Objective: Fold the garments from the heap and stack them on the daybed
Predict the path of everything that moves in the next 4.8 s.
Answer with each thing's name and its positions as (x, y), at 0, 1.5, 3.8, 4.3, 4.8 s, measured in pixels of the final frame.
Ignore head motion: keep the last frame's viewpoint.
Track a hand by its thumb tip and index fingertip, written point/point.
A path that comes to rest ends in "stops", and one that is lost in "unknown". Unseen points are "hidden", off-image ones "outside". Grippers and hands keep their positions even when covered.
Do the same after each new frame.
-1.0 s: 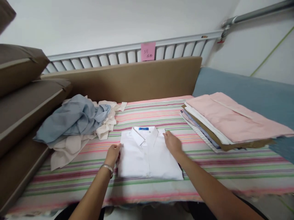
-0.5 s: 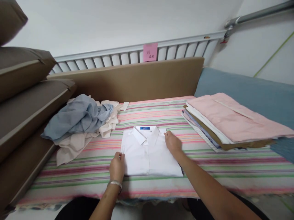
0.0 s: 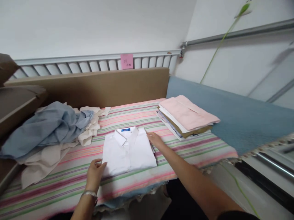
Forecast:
white collared shirt: (129, 152) (122, 157) (128, 153) (133, 137) (162, 124)
left hand: (107, 161)/(102, 160) (106, 173)/(106, 165) (107, 152)/(104, 154) unknown
right hand: (148, 135)/(147, 135) (108, 138)/(109, 139) unknown

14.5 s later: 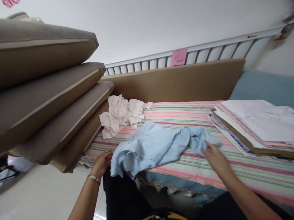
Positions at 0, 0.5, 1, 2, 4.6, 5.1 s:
light blue shirt: (154, 145) (153, 146) (153, 149) hidden (170, 129) (166, 140)
left hand: (111, 153)/(112, 149) (114, 173)/(112, 164) (120, 153)/(122, 150) (154, 165)/(151, 160) (142, 119)/(138, 120) (182, 159)/(180, 160)

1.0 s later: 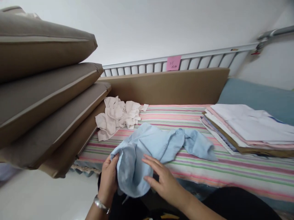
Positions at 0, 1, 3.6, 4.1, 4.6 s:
light blue shirt: (152, 150) hidden (169, 130) (164, 140) (162, 139)
left hand: (120, 154)/(121, 151) (152, 166)/(149, 160) (143, 119)/(139, 121) (180, 158)/(178, 159) (177, 150)/(174, 147)

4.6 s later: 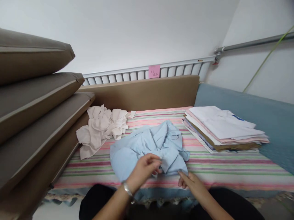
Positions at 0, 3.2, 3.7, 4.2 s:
light blue shirt: (148, 150) (148, 138) (145, 150) (148, 152)
right hand: (176, 169)/(177, 179) (194, 157)/(188, 154) (202, 176)/(194, 173) (206, 177)/(196, 167)

